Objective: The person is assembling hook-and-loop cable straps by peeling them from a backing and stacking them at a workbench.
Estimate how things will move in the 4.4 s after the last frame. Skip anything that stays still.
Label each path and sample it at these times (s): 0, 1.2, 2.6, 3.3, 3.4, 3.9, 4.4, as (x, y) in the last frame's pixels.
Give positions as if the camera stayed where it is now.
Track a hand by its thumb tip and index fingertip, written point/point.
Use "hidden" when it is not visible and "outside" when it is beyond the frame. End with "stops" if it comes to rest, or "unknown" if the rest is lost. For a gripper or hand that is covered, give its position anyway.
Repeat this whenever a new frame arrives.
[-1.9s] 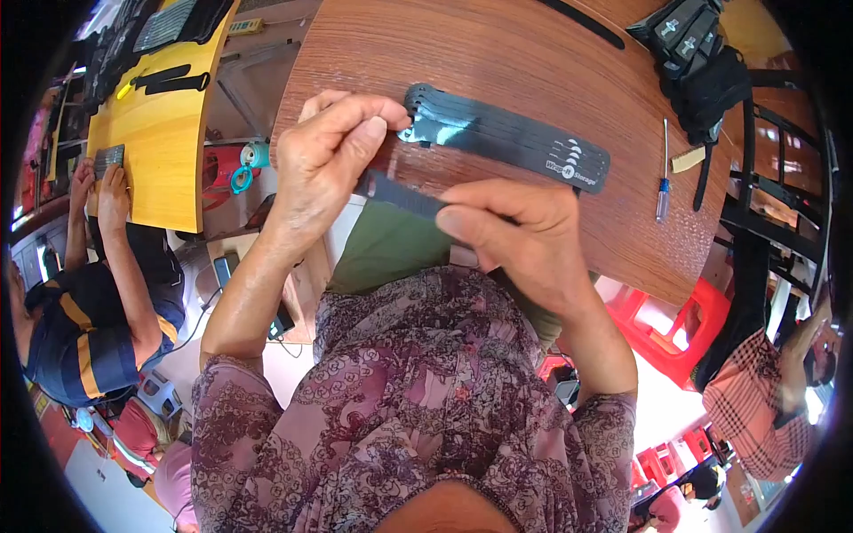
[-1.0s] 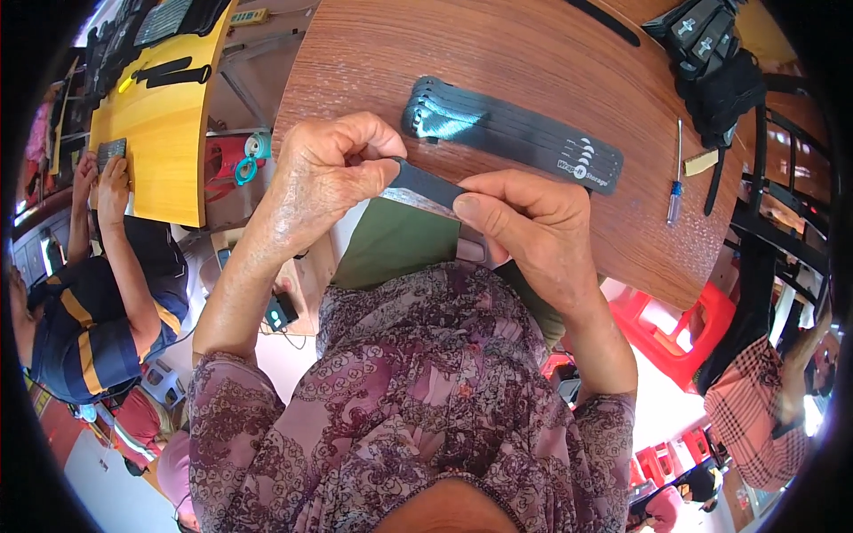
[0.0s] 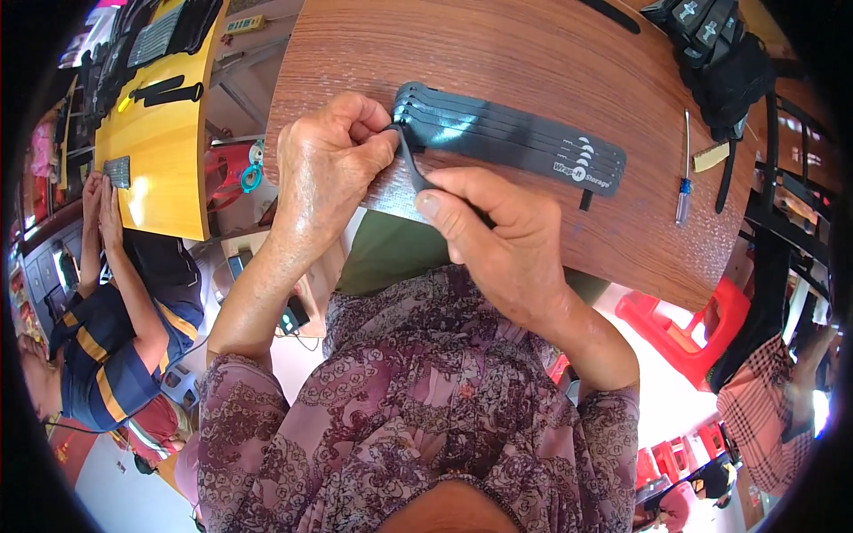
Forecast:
black hook-and-loop cable strap: (440, 191) (458, 184) (436, 194) (470, 171) (470, 171) (492, 173) (499, 168)
right hand: (427, 201)/(421, 181) (454, 190)/(448, 170) (418, 202)/(410, 178) (482, 169)/(477, 164) (484, 168)/(480, 165) (513, 175)/(520, 172) (574, 188)/(580, 177)

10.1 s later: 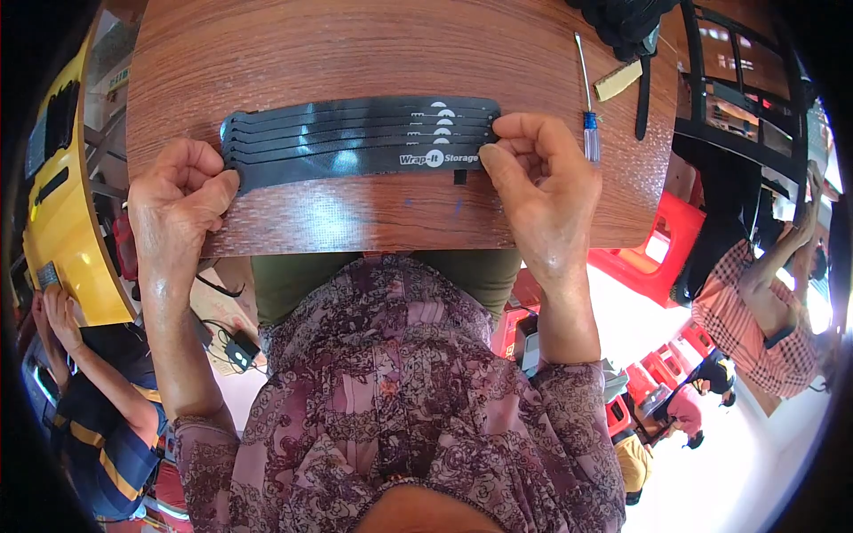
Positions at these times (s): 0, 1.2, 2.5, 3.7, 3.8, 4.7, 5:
black hook-and-loop cable strap: hidden hidden outside (355, 329) (357, 320) (350, 209) (342, 210)
left hand: (228, 174)/(220, 174) (224, 164)/(218, 167) outside (301, 331)/(286, 319) (301, 325)/(285, 302) (244, 199)/(241, 199) (245, 197)/(241, 195)
right hand: (494, 147)/(504, 129) (516, 147)/(525, 134) (460, 163)/(516, 113) (364, 330)/(351, 316) (366, 321)/(364, 311) (367, 225)/(375, 218) (357, 225)/(364, 219)

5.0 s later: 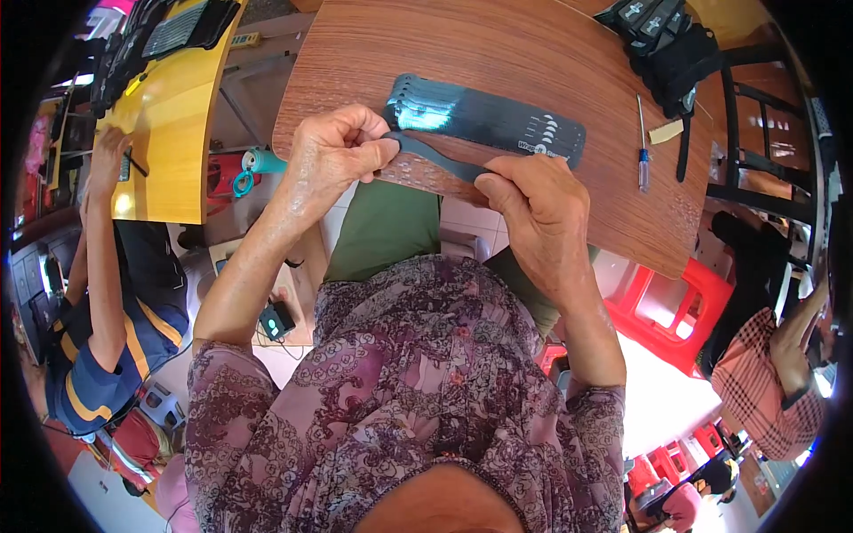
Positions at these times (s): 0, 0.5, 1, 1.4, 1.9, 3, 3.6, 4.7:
black hook-and-loop cable strap: (473, 173) (481, 167) (481, 158) (476, 164) (476, 162) (479, 152) (480, 151) (475, 144)
left hand: (392, 143)/(386, 142) (399, 144)/(390, 146) (390, 134)/(386, 138) (383, 126)/(376, 131) (382, 128)/(374, 135) (387, 129)/(369, 134) (382, 125)/(371, 131) (375, 131)/(374, 137)
right hand: (486, 184)/(493, 179) (497, 172)/(504, 170) (494, 168)/(502, 166) (487, 172)/(493, 169) (484, 169)/(490, 167) (490, 159)/(496, 156) (488, 156)/(497, 154) (485, 151)/(495, 152)

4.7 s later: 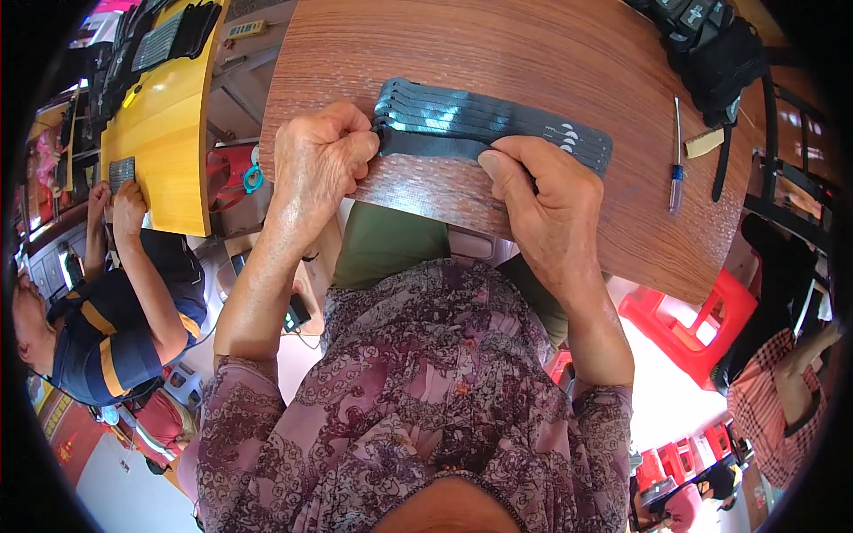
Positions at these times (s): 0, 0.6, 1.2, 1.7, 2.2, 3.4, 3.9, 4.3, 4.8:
left hand: (367, 138)/(367, 143) (390, 143)/(368, 144) (385, 141)/(367, 140) (382, 135)/(370, 142) (377, 133)/(367, 137) (387, 152)/(367, 143) stops
right hand: (489, 162)/(501, 162) (488, 159)/(500, 159) (488, 158)/(501, 158) (489, 159)/(502, 159) (489, 162)/(502, 159) (503, 172)/(510, 163) (506, 175)/(513, 166) (511, 177)/(517, 169) (505, 169)/(512, 166)

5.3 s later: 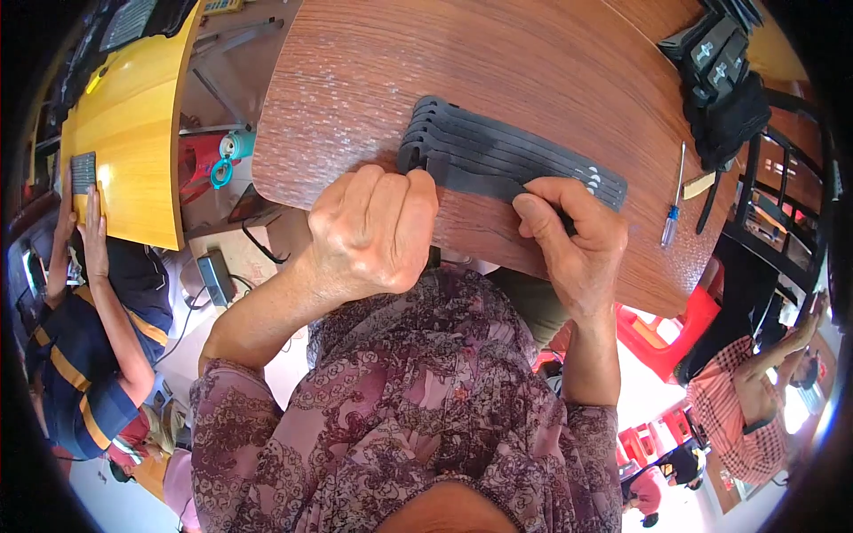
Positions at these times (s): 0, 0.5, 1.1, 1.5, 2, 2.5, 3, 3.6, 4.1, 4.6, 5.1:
black hook-and-loop cable strap: (510, 189) (510, 185) (510, 179) (503, 176) (512, 191) (400, 249) (440, 289) (493, 232) (511, 211) (513, 195) (514, 193)
left hand: (400, 196)/(411, 175) (410, 184)/(419, 168) (414, 171)/(400, 134) (426, 169)/(410, 127) (491, 142)/(445, 112) (506, 147)/(487, 112) (514, 256)/(485, 207) (380, 200)/(375, 198) (398, 164)/(391, 168) (402, 148)/(397, 155) (402, 148)/(397, 158)
right hand: (525, 201)/(530, 198) (525, 194)/(528, 191) (521, 190)/(527, 188) (513, 193)/(518, 192) (507, 205)/(521, 211) (405, 282)/(404, 284) (436, 303)/(445, 307) (510, 243)/(509, 242) (527, 222)/(525, 224) (528, 205)/(525, 207) (531, 199)/(527, 203)

